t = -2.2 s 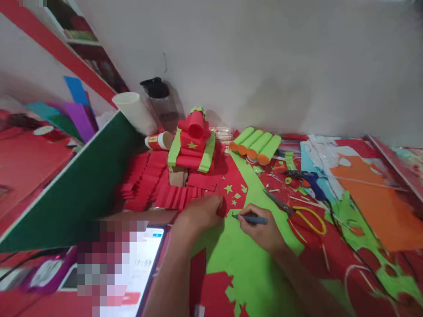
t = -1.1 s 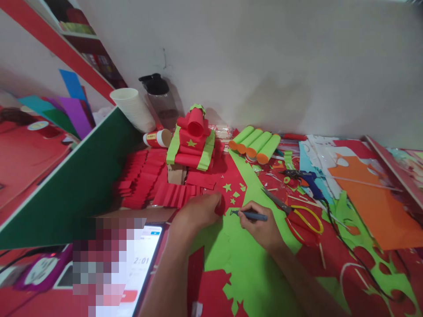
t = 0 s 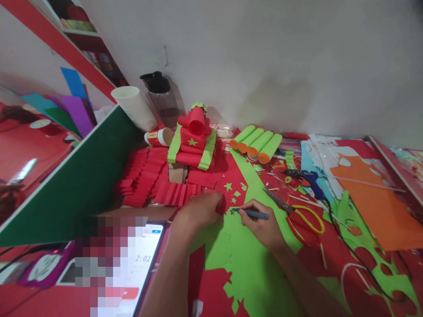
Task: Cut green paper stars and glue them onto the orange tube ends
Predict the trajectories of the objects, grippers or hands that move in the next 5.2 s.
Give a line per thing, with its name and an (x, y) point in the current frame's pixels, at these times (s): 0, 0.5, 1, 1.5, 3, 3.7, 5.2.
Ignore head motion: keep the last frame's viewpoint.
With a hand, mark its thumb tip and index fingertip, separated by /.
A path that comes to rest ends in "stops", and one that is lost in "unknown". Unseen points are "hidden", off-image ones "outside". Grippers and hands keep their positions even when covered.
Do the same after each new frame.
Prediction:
blue-gray pen: (254, 214) (255, 217) (269, 199) (261, 200) (260, 177) stops
green paper sheet with star cutouts: (239, 254) (239, 254) (239, 254) (239, 254) (239, 254) (245, 247) (276, 176)
scissors with red and yellow handles: (293, 212) (293, 212) (293, 212) (293, 212) (293, 212) (293, 212) (301, 216)
left hand: (215, 218)/(216, 211) (215, 218)/(216, 211) (231, 201)/(236, 198) (235, 204)/(237, 209) (225, 220)/(229, 214) (238, 217)/(236, 212) (242, 180)/(233, 182)
right hand: (240, 212)/(241, 213) (242, 217)/(244, 218) (263, 197)/(262, 196) (259, 198)/(259, 197) (242, 219)/(241, 202) (260, 210)/(258, 205) (306, 225)/(299, 214)

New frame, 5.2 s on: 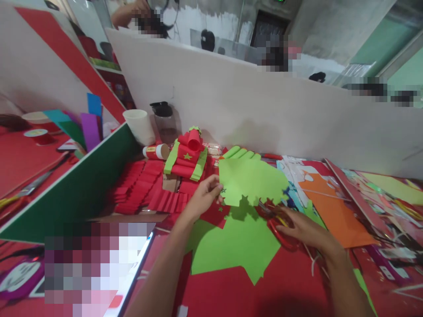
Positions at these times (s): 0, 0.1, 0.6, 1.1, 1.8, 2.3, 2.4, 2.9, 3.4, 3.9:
green paper sheet with star cutouts: (251, 181) (238, 169) (230, 164) stops
scissors with red and yellow handles: (275, 217) (282, 220) (258, 216) (243, 212) (240, 207) stops
left hand: (227, 186)/(221, 188) (224, 182)/(219, 182) (225, 180)/(219, 180) (231, 181)/(226, 181) (231, 181)/(228, 180) (232, 181)/(229, 188) (232, 182)/(230, 187) (231, 183)/(227, 190) stops
right hand: (280, 227)/(275, 219) (287, 231)/(279, 218) (261, 229)/(249, 212) (239, 214)/(233, 207) (238, 212)/(233, 204) (237, 212)/(233, 204) (237, 212)/(232, 205) (239, 210)/(232, 205) (248, 215)/(233, 204) (240, 212)/(232, 204)

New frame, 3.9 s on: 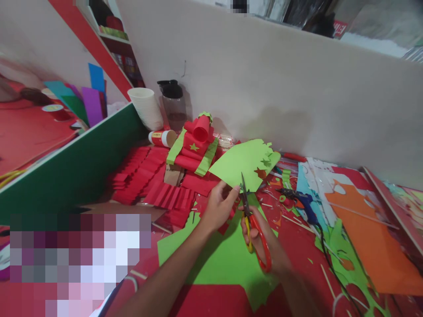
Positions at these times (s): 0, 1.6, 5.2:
left hand: (243, 186)/(237, 195) (235, 180)/(233, 185) unknown
right hand: (250, 228)/(239, 211) (247, 225)/(242, 213) (258, 224)/(244, 223)

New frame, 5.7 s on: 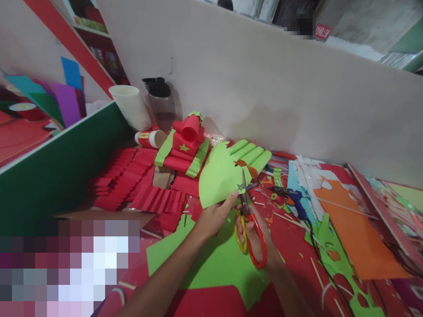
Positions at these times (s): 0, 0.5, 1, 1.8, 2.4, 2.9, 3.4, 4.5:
green paper sheet with star cutouts: (219, 175) (220, 176) (221, 177) (222, 174) (227, 173) (233, 169) (285, 152) (266, 175)
scissors with red and yellow handles: (247, 216) (251, 217) (252, 220) (252, 224) (257, 224) (271, 226) (299, 226) hidden
right hand: (248, 221)/(235, 216) (258, 226)/(240, 211) (252, 224)/(240, 216) (253, 229)/(239, 221) (275, 238)/(244, 220) (279, 231)/(255, 222) (319, 243)/(275, 208) unknown

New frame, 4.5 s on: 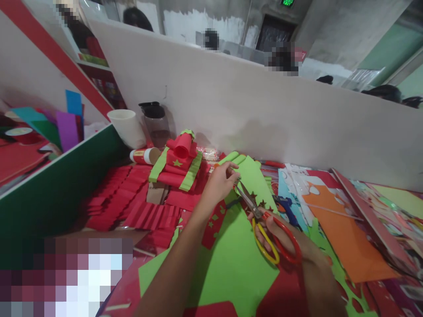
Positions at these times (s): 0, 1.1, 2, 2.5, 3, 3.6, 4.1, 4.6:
left hand: (239, 175)/(240, 171) (242, 178)/(241, 177) (245, 180)/(246, 178) (245, 179)/(246, 178) (244, 179)/(245, 178) (244, 179)/(242, 175) stops

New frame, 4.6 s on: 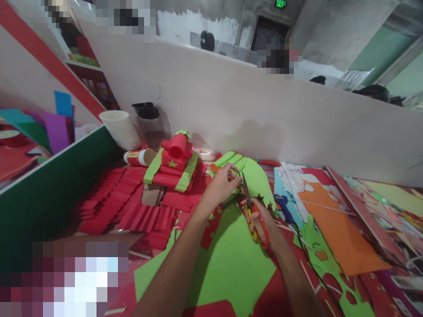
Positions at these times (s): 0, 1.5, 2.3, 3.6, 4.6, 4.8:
green paper sheet with star cutouts: (255, 181) (259, 184) (256, 183) (243, 173) (243, 174) (248, 176)
left hand: (241, 179)/(239, 174) (245, 180)/(240, 174) (247, 179)/(239, 183) (250, 185)/(245, 178) (245, 185)/(242, 180) (244, 182)/(242, 173)

